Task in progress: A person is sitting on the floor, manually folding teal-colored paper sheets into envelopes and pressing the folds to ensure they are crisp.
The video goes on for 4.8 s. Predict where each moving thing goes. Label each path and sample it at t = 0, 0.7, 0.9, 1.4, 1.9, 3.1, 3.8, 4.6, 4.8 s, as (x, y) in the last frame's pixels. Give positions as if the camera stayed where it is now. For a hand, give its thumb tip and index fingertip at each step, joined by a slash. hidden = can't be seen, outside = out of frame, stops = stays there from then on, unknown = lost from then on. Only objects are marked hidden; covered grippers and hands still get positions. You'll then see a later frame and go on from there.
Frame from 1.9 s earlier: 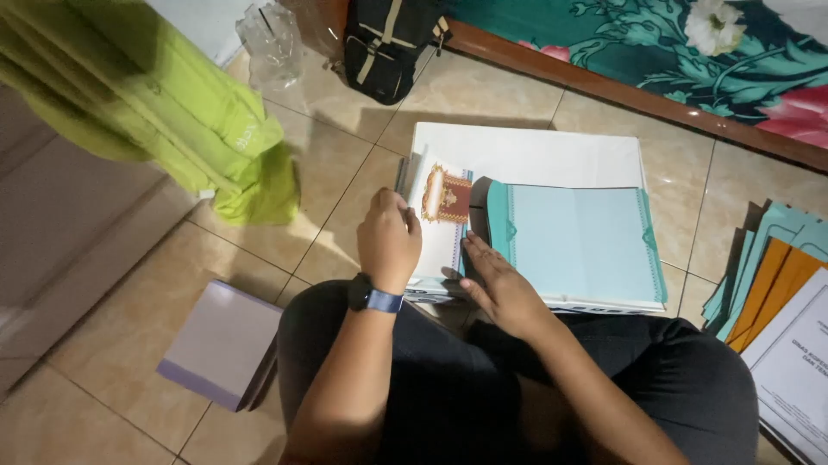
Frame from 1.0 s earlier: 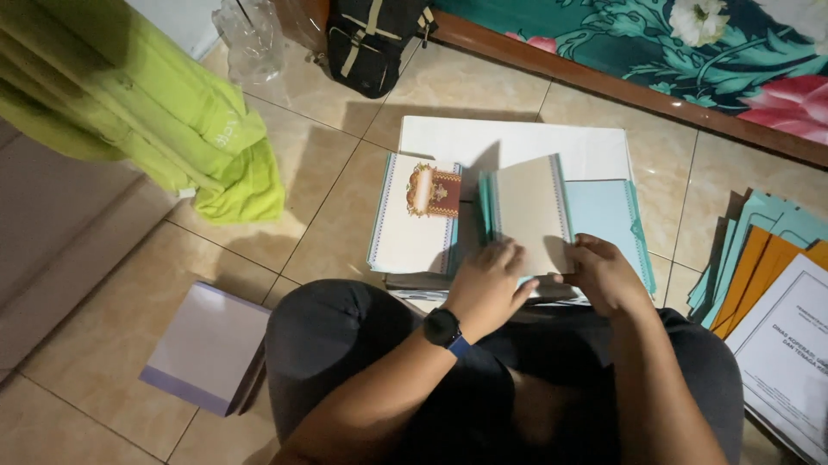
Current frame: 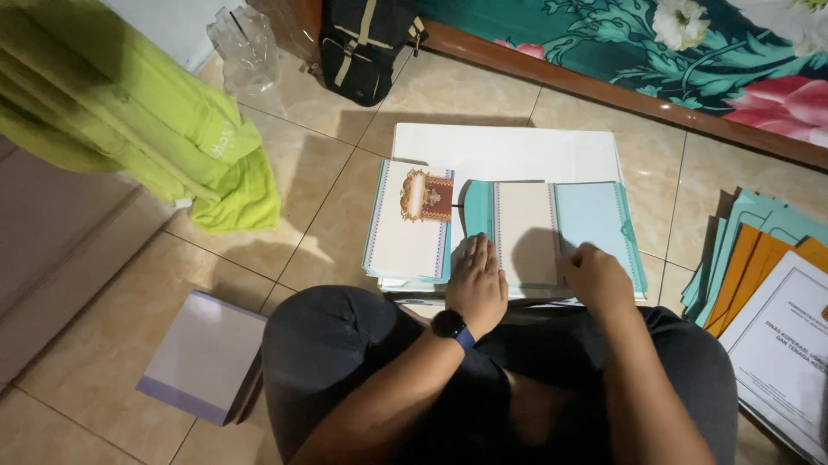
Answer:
teal and cream folding card: (520, 232) (523, 230) (537, 233) (556, 236) (543, 240) (603, 229) stops
teal and cream folding card: (410, 221) (410, 221) (410, 221) (410, 221) (410, 221) (411, 216) (486, 213) (532, 233) (525, 231)
left hand: (500, 265)/(489, 237) (485, 267)/(474, 225) (495, 264)/(487, 234) (506, 270)/(499, 243) (515, 276)/(492, 244) (389, 224)/(373, 226) (485, 254)/(487, 247) (530, 272)/(520, 235) (545, 283)/(539, 268)
right hand: (567, 265)/(574, 266) (487, 256)/(490, 245) (544, 252)/(553, 240) (531, 245)/(541, 214) (530, 225)/(542, 195) (438, 283)/(431, 246) (542, 197)/(508, 214) (574, 248)/(572, 233) (577, 244)/(573, 229)

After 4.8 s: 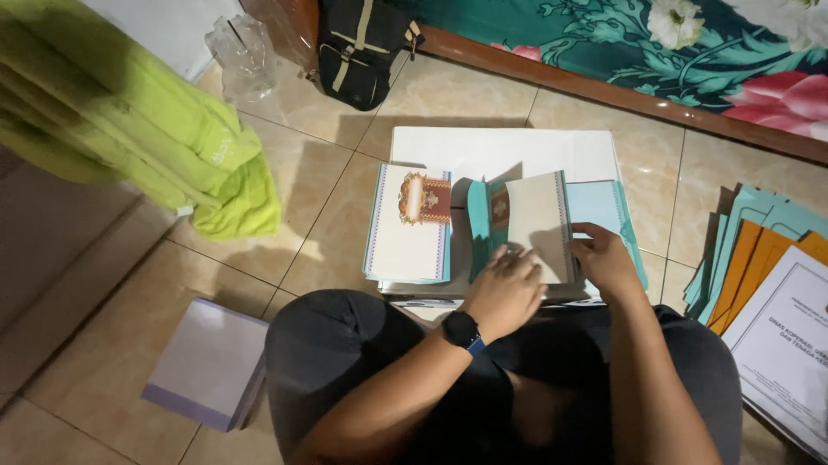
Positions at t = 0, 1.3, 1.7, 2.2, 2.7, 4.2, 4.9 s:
teal and cream folding card: (524, 230) (518, 230) (532, 236) (551, 239) (543, 240) (605, 233) (605, 233)
teal and cream folding card: (410, 223) (410, 223) (410, 223) (410, 223) (410, 223) (421, 212) (542, 221)
left hand: (545, 281)/(539, 266) (485, 272)/(481, 249) (485, 272)/(480, 251) (488, 269)/(491, 246) (485, 269)/(488, 247) (407, 221)/(384, 210) (548, 289)/(526, 236)
right hand: (576, 242)/(572, 227) (492, 264)/(482, 241) (530, 235)/(544, 232) (523, 253)/(534, 219) (527, 250)/(547, 219) (446, 283)/(444, 242) (557, 239)/(557, 229)

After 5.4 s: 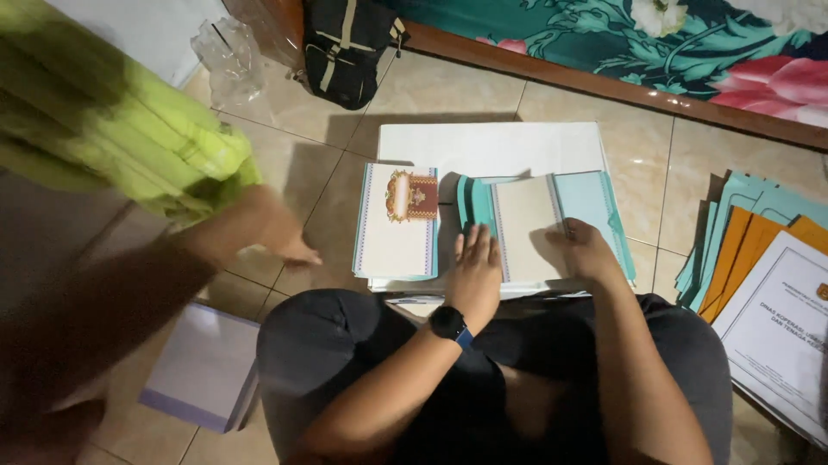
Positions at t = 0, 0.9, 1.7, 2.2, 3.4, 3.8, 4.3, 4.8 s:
teal and cream folding card: (520, 230) (508, 223) (501, 228) (502, 225) (503, 227) (527, 227) (534, 236) (528, 238)
left hand: (494, 266)/(493, 238) (478, 249)/(468, 226) (472, 260)/(463, 234) stops
right hand: (550, 235)/(554, 233) (542, 236)/(551, 227) (487, 248)/(483, 242) (495, 287)/(481, 248) (493, 255)/(478, 247) (558, 236)/(575, 238) (518, 223)/(533, 195) (565, 231)/(604, 214)

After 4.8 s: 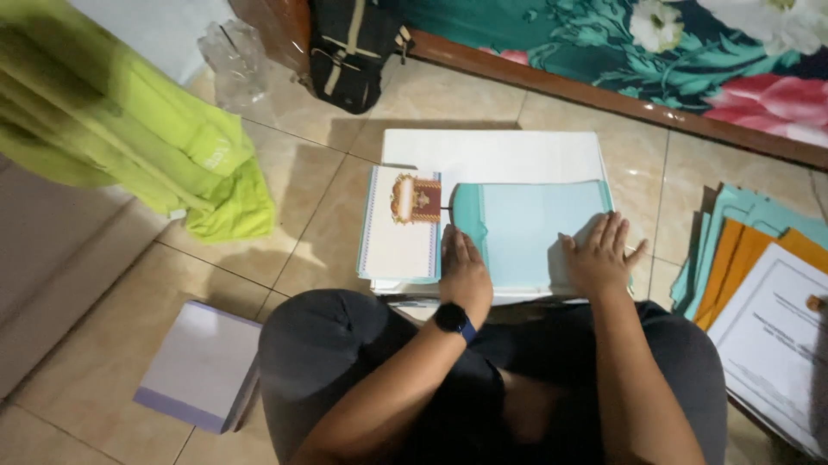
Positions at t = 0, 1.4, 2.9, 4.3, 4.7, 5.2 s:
teal and cream folding card: (536, 235) (573, 198) stops
teal and cream folding card: (401, 222) (405, 214) (515, 217) (512, 226) stops
left hand: (475, 262)/(466, 234) (383, 224)/(368, 222) (524, 274)/(489, 245) (486, 257)/(478, 231) (479, 267)/(464, 222) (477, 267)/(463, 220)
right hand: (567, 233)/(606, 217) (432, 272)/(433, 235) (547, 237)/(557, 228) (561, 244)/(574, 244) (483, 240)/(479, 229) (483, 254)/(479, 237)

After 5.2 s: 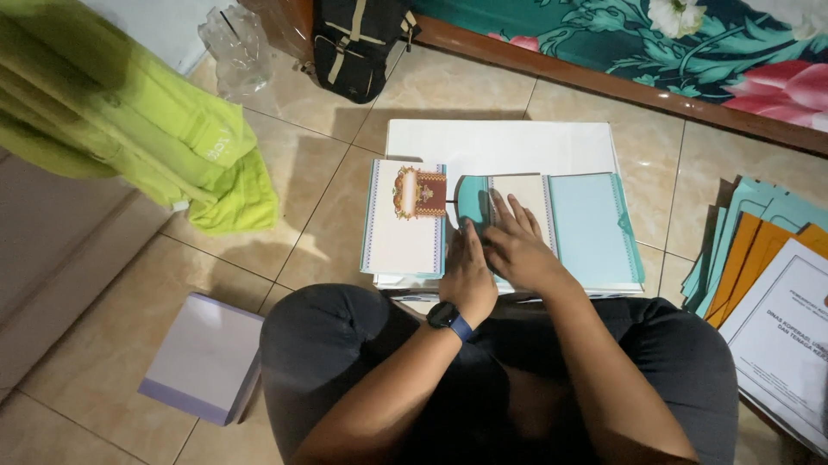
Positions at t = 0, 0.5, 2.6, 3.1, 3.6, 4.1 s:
teal and cream folding card: (515, 225) (517, 222) (545, 234) (542, 243) stops
teal and cream folding card: (405, 217) (405, 217) (405, 217) (405, 217) (423, 218) (421, 218)
left hand: (480, 268)/(467, 220) (477, 268)/(469, 224) (481, 273)/(484, 243) (499, 315)/(498, 279) (392, 241)/(356, 226) (384, 245)/(360, 225)
right hand: (487, 256)/(483, 238) (499, 285)/(498, 239) (547, 261)/(559, 233) unknown

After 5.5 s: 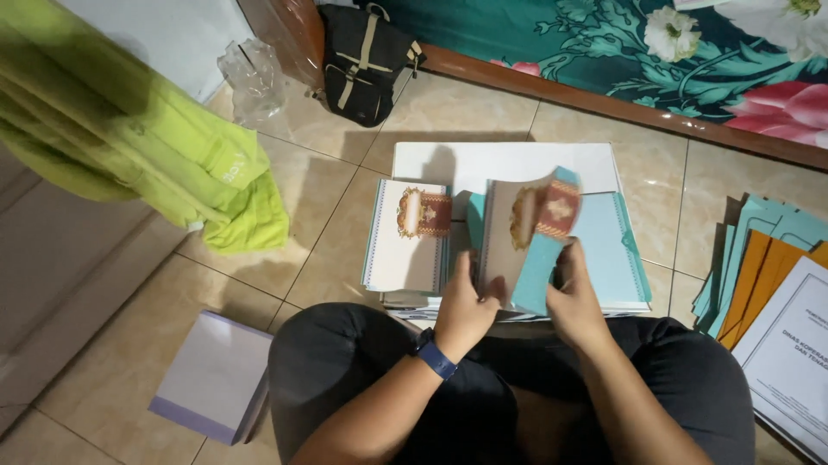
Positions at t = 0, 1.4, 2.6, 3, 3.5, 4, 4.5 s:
teal and cream folding card: (525, 243) (551, 247) (549, 248) (547, 249) (542, 247) (544, 247) (554, 253)
left hand: (502, 277)/(478, 252) (481, 292)/(482, 272) (515, 283)/(519, 255) (519, 288)/(508, 255) (517, 287)/(485, 251) (517, 290)/(485, 252) (478, 267)/(477, 255)
right hand: (526, 275)/(559, 236) (619, 258)/(618, 223) (549, 274)/(553, 240) (531, 226)/(543, 201) (558, 261)/(594, 238) (482, 224)/(479, 191) (534, 258)/(543, 235)

